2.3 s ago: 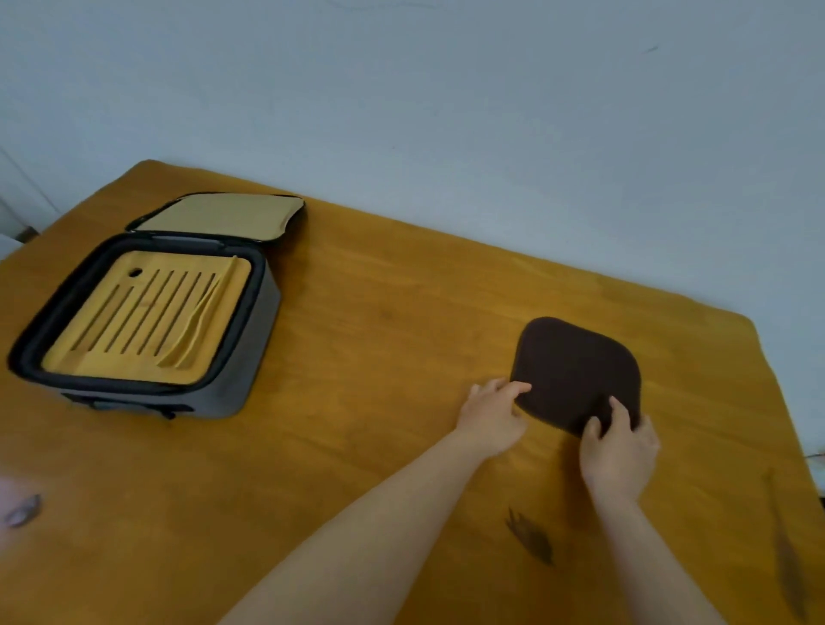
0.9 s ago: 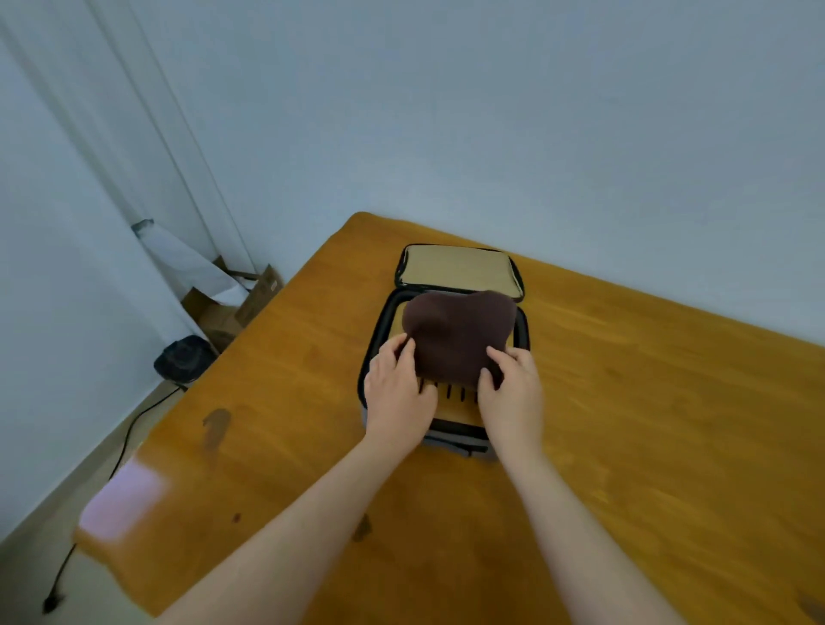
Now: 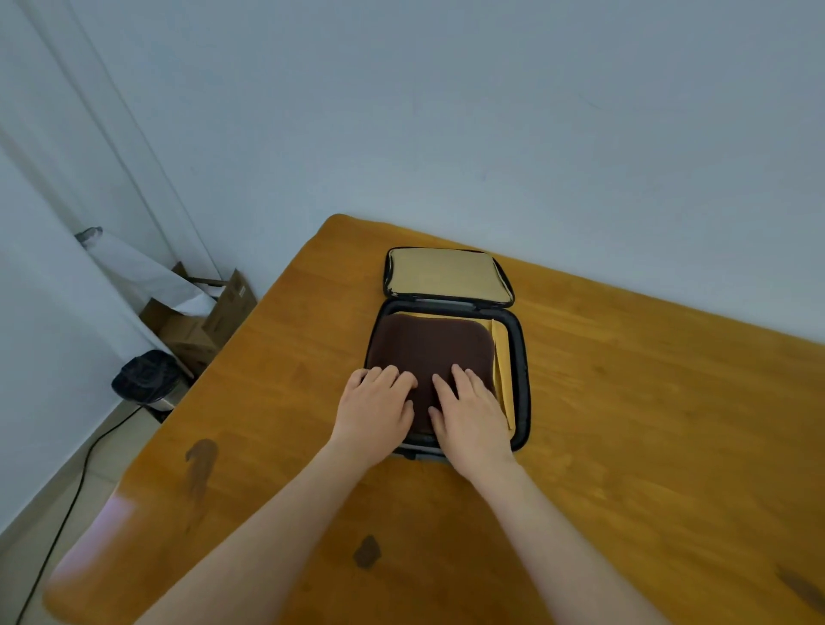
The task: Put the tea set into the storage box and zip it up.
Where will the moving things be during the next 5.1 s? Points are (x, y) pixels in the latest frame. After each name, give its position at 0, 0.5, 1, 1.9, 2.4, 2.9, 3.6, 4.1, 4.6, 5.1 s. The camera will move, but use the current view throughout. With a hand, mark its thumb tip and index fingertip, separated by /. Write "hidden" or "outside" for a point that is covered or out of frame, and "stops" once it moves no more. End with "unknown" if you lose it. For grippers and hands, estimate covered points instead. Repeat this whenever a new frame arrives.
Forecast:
left hand: (412, 394)/(416, 378) (412, 294)/(391, 279) (392, 282)/(384, 265) (387, 308)/(387, 294) (364, 304)/(384, 293) (385, 300)/(401, 304) (387, 298)/(396, 302) (392, 300)/(397, 307) (394, 298)/(398, 304) (359, 323)/(364, 324)
right hand: (431, 400)/(437, 365) (418, 381)/(426, 354) (419, 384)/(428, 353) (534, 352)/(535, 344) (513, 366)/(520, 346) (403, 364)/(415, 329) stops

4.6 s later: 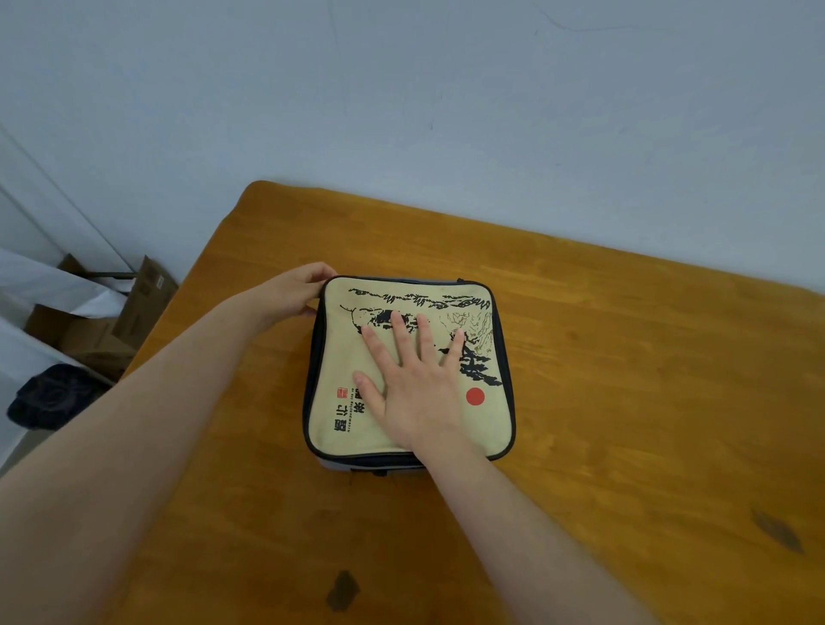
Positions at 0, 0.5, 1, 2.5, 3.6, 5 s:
left hand: (339, 283)/(346, 291) (299, 321)/(305, 321) (289, 458)/(293, 463) (384, 469)/(391, 438) (380, 471)/(392, 445) (352, 420)/(323, 385)
right hand: (356, 368)/(368, 319) (356, 369)/(368, 319) (357, 369)/(369, 320) (432, 463)/(430, 485) (507, 299)/(521, 309) (474, 387)/(495, 357)

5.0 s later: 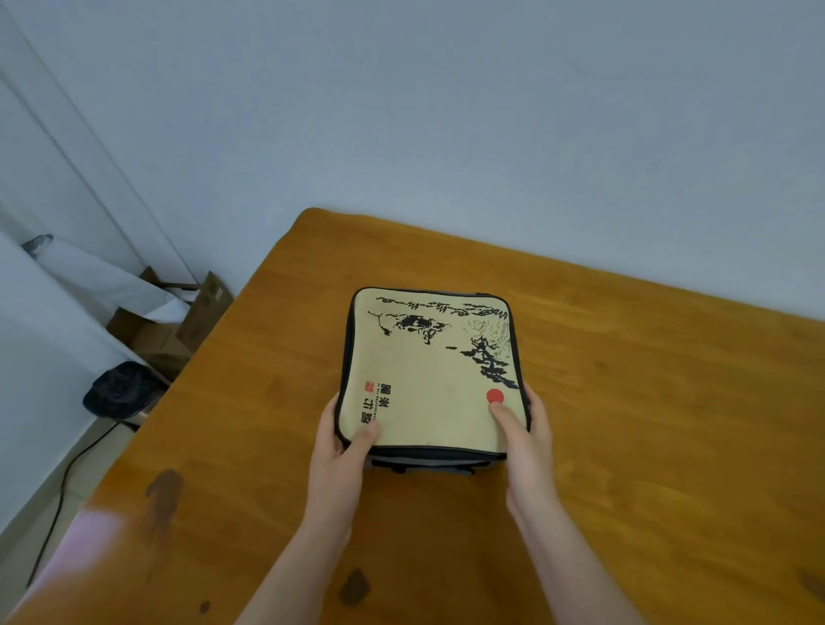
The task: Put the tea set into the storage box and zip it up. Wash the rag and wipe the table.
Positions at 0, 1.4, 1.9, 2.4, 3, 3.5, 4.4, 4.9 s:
gray zippered storage box with beige printed lid: (432, 379) (349, 236) (345, 221) (347, 225) (347, 225) (347, 225) hidden hidden
left hand: (375, 420)/(351, 387) (286, 246)/(280, 250) (282, 227)/(272, 235) (309, 259)/(280, 240) (375, 422)/(345, 359) outside outside outside
right hand: (491, 401)/(514, 375) (365, 270)/(407, 238) (360, 249)/(398, 223) (383, 283)/(405, 249) (430, 392)/(463, 345) outside outside outside

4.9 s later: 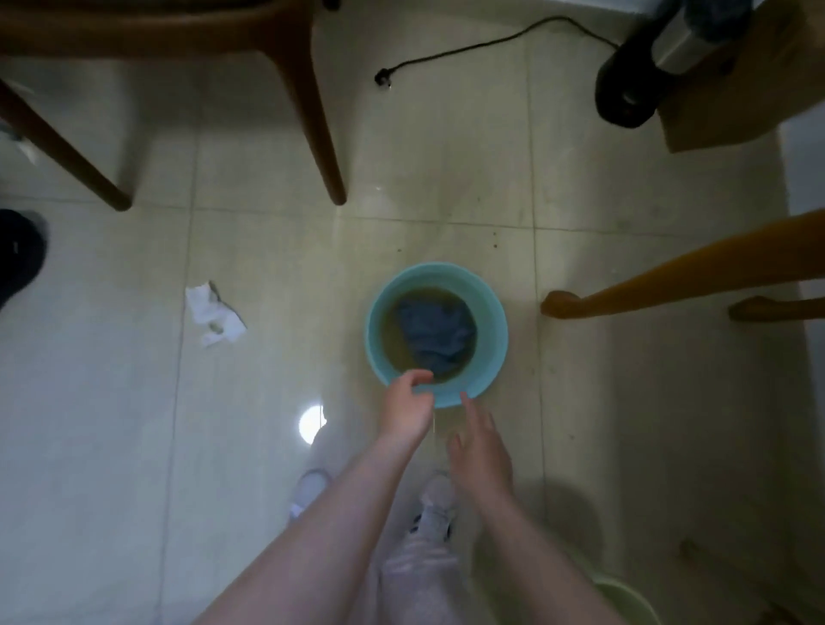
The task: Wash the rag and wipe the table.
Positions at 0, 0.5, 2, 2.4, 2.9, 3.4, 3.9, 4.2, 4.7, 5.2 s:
blue knitted rag: (436, 335) (437, 328) (438, 327) (434, 337) (431, 340) (433, 354) (446, 337) (448, 337) (431, 335) (426, 355)
left hand: (424, 398)/(430, 376) (418, 327)/(416, 316) (428, 293)/(445, 304) (435, 314)/(435, 324) (424, 311)/(432, 325) (446, 368)/(444, 367) (436, 331)/(438, 337) (435, 337)/(438, 329) (446, 347)/(451, 342) (436, 364)/(439, 359)
right hand: (456, 434)/(464, 388) (434, 350)/(455, 322) (439, 338)/(442, 341) (435, 343)/(435, 349) (446, 344)/(452, 337) (455, 343)/(455, 343) (446, 341)/(448, 348) (441, 341)/(443, 335) (438, 314)/(425, 318) (445, 342)/(444, 331)

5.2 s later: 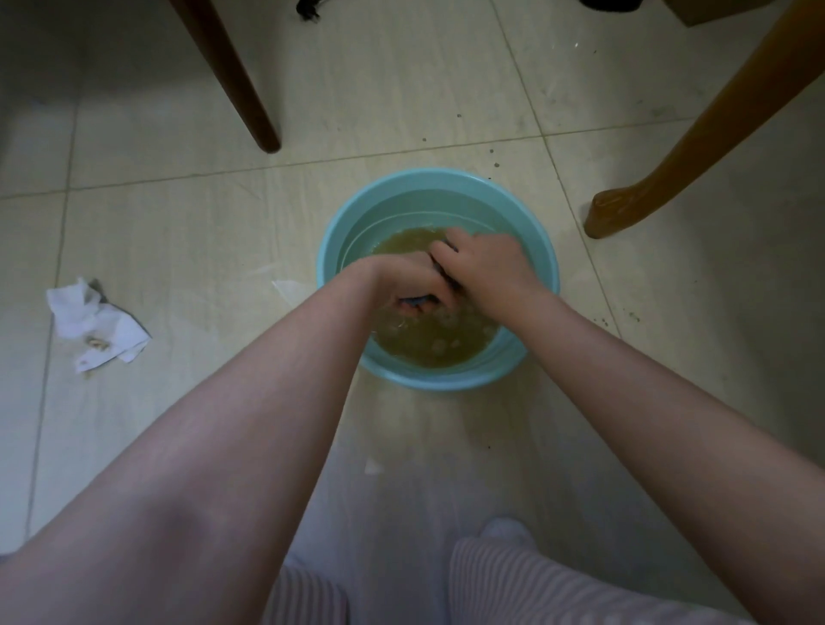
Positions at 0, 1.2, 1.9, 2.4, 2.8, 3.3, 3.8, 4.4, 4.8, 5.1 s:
blue knitted rag: (425, 299) hidden hidden hidden (449, 294) (505, 106) hidden hidden hidden hidden
left hand: (447, 313)/(447, 298) (432, 289)/(428, 301) (437, 297)/(434, 307) (440, 298)/(437, 312) (463, 293)/(462, 294) (504, 38)/(506, 94) unknown
right hand: (453, 277)/(446, 256) (446, 309)/(450, 313) (454, 314)/(451, 317) (460, 309)/(459, 316) (452, 299)/(454, 270) (515, 121)/(499, 49) unknown

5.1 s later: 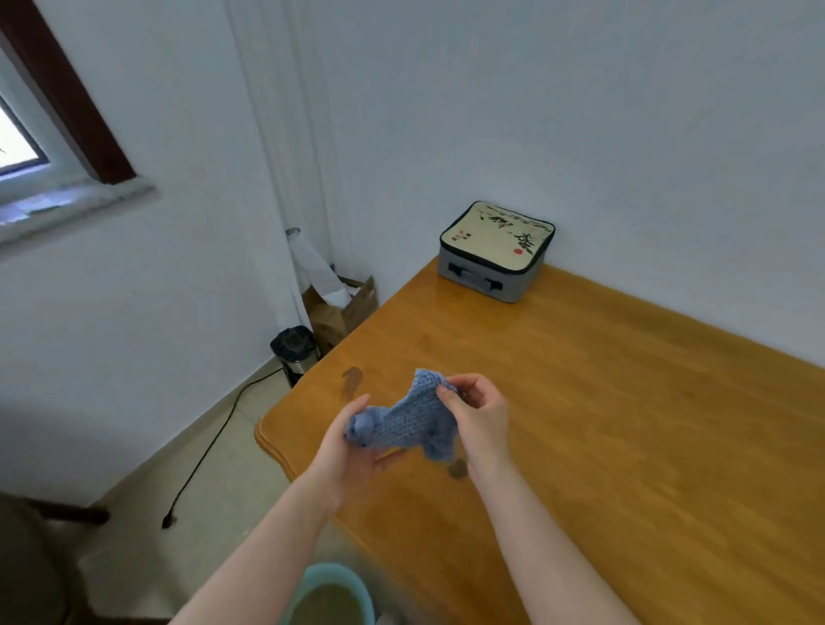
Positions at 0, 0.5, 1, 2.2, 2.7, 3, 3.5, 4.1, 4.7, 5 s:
blue knitted rag: (410, 420) (418, 409) (419, 418) (470, 407) (479, 408) (474, 403) (486, 395) (492, 411) (521, 345) (479, 358)
left hand: (377, 397)/(401, 410) (350, 387)/(392, 399) (399, 374)/(401, 371) (437, 382)/(448, 388) (423, 343)/(457, 358) (456, 372)/(502, 392) (475, 372)/(475, 359) (452, 360)/(435, 329) (444, 360)/(450, 334) (438, 357)/(437, 336)
right hand: (438, 387)/(445, 389) (459, 365)/(475, 350) (459, 412)/(454, 418) (464, 370)/(504, 384) (503, 344)/(482, 355) (498, 350)/(500, 347) (512, 418)/(516, 380) (509, 373)/(494, 376) (515, 332)/(522, 306) (436, 376)/(460, 348)

